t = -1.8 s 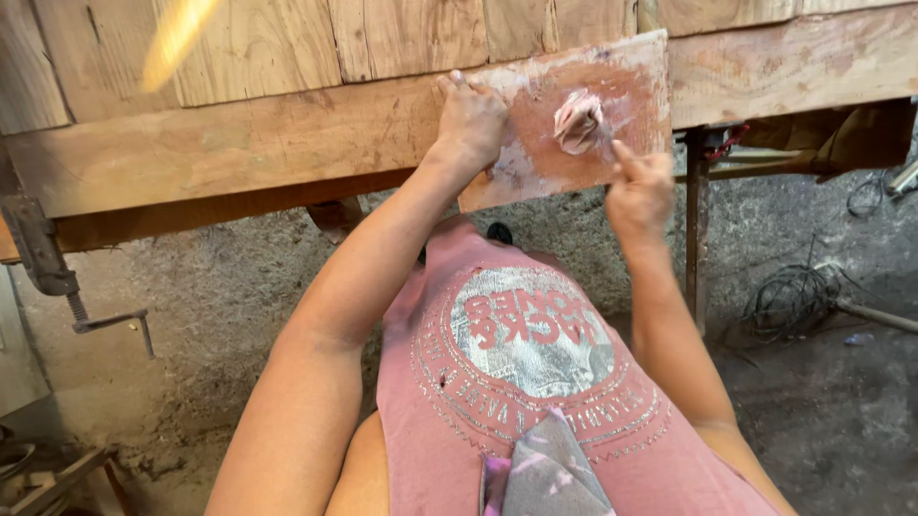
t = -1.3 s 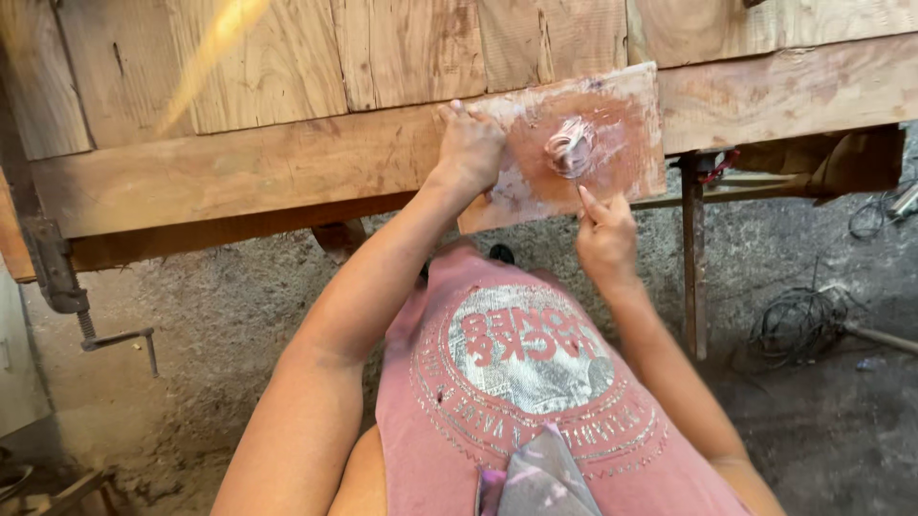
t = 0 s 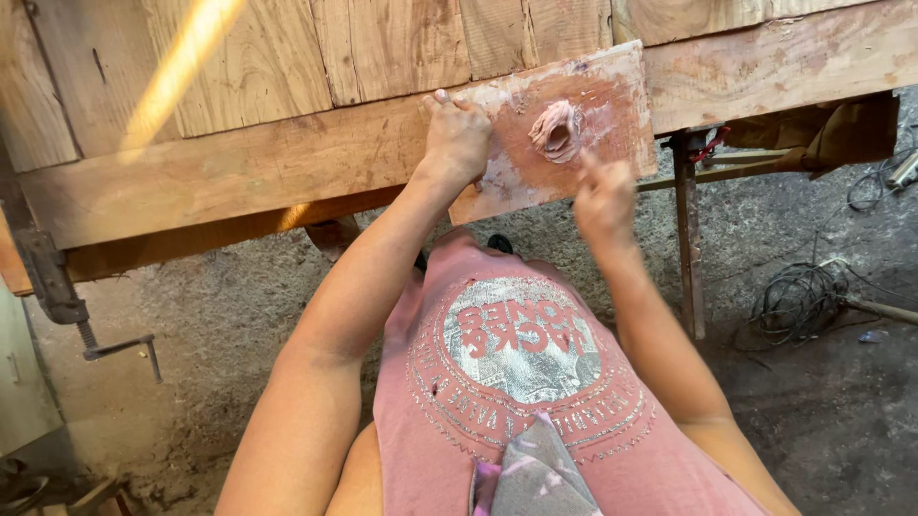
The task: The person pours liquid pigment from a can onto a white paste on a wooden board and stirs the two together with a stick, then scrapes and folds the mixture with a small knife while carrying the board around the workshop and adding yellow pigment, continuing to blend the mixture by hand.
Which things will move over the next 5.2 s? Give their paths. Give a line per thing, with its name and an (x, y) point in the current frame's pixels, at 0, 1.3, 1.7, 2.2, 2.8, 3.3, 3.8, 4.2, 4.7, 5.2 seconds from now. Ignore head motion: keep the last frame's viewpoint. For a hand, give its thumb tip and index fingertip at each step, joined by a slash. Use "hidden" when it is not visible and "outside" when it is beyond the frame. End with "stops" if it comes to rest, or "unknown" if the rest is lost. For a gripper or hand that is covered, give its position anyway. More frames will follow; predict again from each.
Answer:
small black-handled knife: (581, 155) (575, 149) (582, 141) (586, 134) (589, 140) (569, 160) (588, 157) (594, 136) (588, 126) (580, 146)
right hand: (587, 179)/(582, 158) (587, 163)/(575, 148) (594, 165)/(589, 144) (591, 158)/(588, 139) (587, 164)/(583, 146) (587, 184)/(583, 164) (593, 180)/(585, 163) (602, 164)/(595, 152) (598, 136)/(585, 140) (588, 175)/(592, 153)

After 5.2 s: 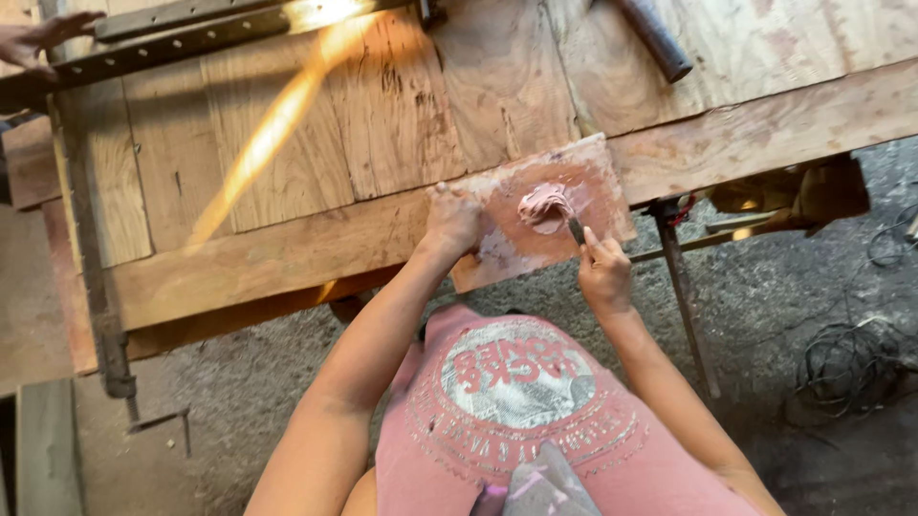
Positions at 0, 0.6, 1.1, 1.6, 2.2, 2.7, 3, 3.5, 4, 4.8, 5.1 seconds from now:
stained wooden mixing board: (532, 212) (533, 215) (530, 212) (526, 211) (525, 214) (536, 220) (537, 221) (530, 242) (679, 372) outside outside
small black-handled knife: (574, 225) (562, 246) (588, 210) (565, 190) (563, 215) (578, 240) (584, 233) (578, 266) (775, 498) outside outside
left hand: (476, 250)/(460, 193) (472, 243)/(459, 193) (474, 240)/(458, 187) (468, 230)/(454, 187) (472, 253)/(450, 198) (469, 276)/(468, 279) (475, 265)/(480, 267) (452, 302)/(455, 286) (578, 389)/(591, 369) (772, 507)/(767, 509) outside
right hand: (584, 249)/(585, 230) (584, 263)/(579, 247) (606, 221)/(601, 208) (588, 206)/(579, 191) (589, 232)/(570, 219) (597, 265)/(587, 241) (603, 266)/(590, 239) (593, 306)/(586, 276) outside outside outside

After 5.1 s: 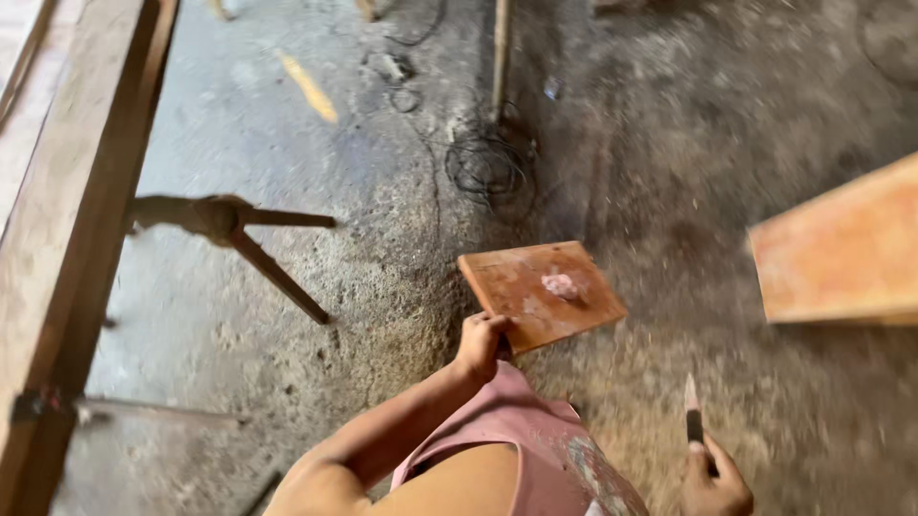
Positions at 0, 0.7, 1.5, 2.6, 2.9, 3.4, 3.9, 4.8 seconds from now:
stained wooden mixing board: (542, 295) (564, 217) (672, 16) outside outside outside outside outside
small black-handled knife: (693, 419) (669, 175) outside outside outside outside outside outside
left hand: (507, 319)/(512, 319) (573, 254)/(571, 250) (698, 30)/(690, 30) outside outside outside outside outside
right hand: (694, 437)/(704, 428) (691, 186)/(685, 172) outside outside outside outside outside outside

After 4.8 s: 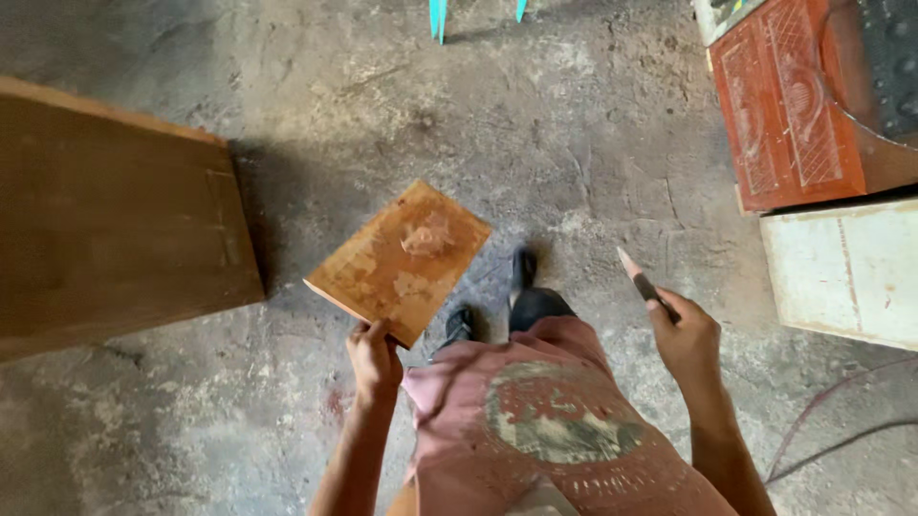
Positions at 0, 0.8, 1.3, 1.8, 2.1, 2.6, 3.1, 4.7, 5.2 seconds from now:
stained wooden mixing board: (399, 261) (562, 45) (654, 80) (641, 74) stops
small black-handled knife: (641, 282) (691, 70) (707, 71) (696, 33) (721, 19) (721, 63) (737, 67) (716, 68) (708, 57)
small pigment can: hidden hidden hidden hidden hidden (753, 9) (753, 9) hidden (665, 27)
round dark can lid: hidden hidden hidden hidden hidden (763, 1) (763, 1) hidden (665, 25)
left hand: (387, 320)/(390, 318) (573, 18)/(570, 29) (655, 49)/(658, 49) (631, 81)/(636, 74) (631, 92)/(631, 83) (729, 29)/(748, 2) (747, 0)/outside unknown
right hand: (652, 303)/(658, 287) (693, 80)/(698, 78) (703, 76)/(709, 79) (700, 40)/(708, 39) (719, 23)/(728, 21) (723, 72)/(726, 71) (739, 76)/(740, 76) (723, 79)/(720, 80) (714, 67)/(711, 68)

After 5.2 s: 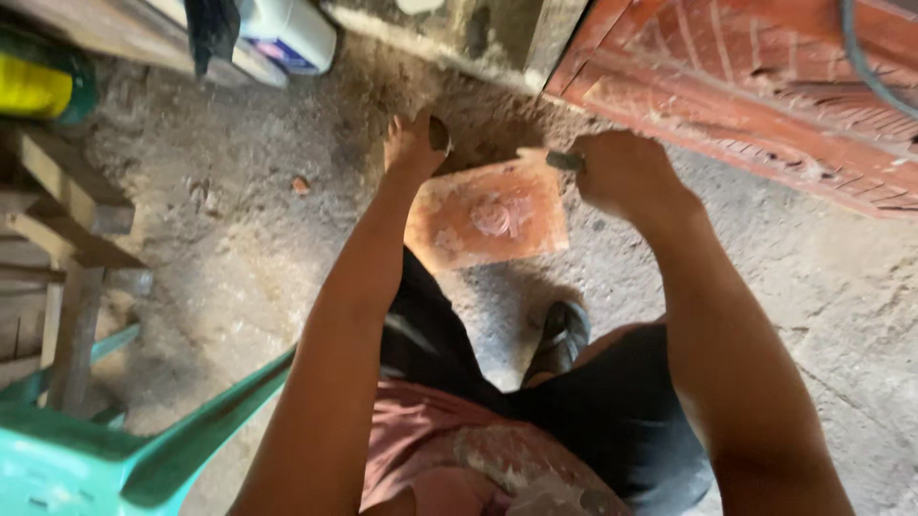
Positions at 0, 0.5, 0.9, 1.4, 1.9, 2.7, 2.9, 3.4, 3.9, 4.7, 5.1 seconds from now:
small black-handled knife: (556, 159) (530, 162) (523, 160) (484, 142) (456, 129) (464, 127) (464, 127) (465, 127) (490, 125) (530, 205) (529, 201)
round dark can lid: (433, 132) (426, 137) (421, 135) (373, 101) (383, 94) (398, 95) (396, 97) (403, 95) (403, 97) (442, 131) (437, 129)
left hand: (451, 150)/(428, 91) (440, 159)/(417, 105) (439, 150)/(411, 101) (385, 90)/(346, 93) (398, 95)/(357, 94) (418, 93)/(367, 90) (415, 95)/(365, 93) (417, 93)/(368, 90) (421, 96)/(371, 91) (442, 139)/(420, 101) (438, 148)/(413, 100)
right hand: (587, 172)/(579, 165) (560, 173)/(559, 172) (555, 173)/(553, 171) (466, 143)/(477, 138) (482, 132)/(490, 133) (487, 124)/(491, 124) (451, 135)/(443, 126) (492, 119)/(497, 121) (514, 114)/(506, 114) (573, 209)/(546, 204) (568, 204)/(547, 199)

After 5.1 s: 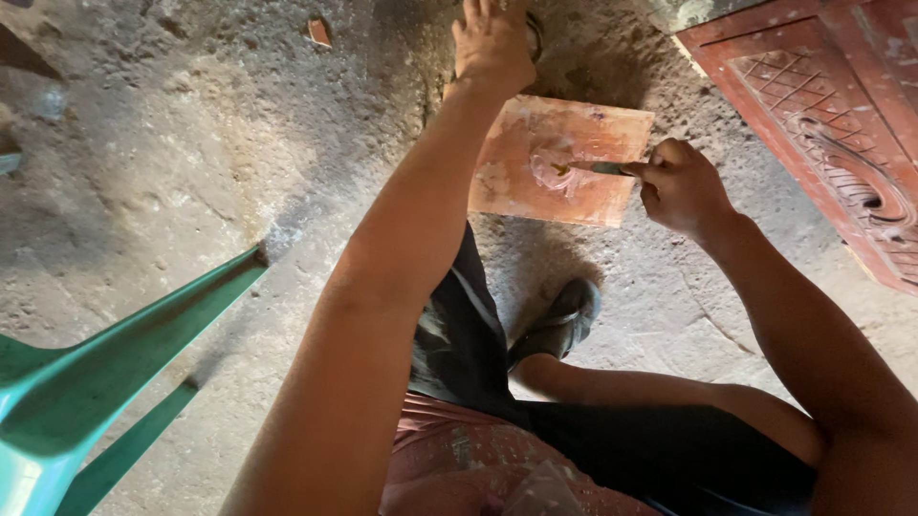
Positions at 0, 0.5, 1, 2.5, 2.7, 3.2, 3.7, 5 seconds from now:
stained wooden mixing board: (545, 158) (545, 158) (545, 158) (545, 158) (551, 161) (628, 281) outside outside
small black-handled knife: (601, 168) (589, 172) (584, 174) (577, 188) (569, 186) (680, 431) outside outside
left hand: (519, 60)/outside (528, 66)/outside (527, 62)/(505, 17) (478, 160)/(480, 53) (485, 163)/(469, 80) (553, 306)/(540, 279) outside outside
right hand: (646, 188)/(624, 173) (631, 188)/(610, 174) (626, 191)/(605, 177) (605, 204)/(606, 196) (592, 202)/(595, 202) (654, 356)/(655, 340) outside outside

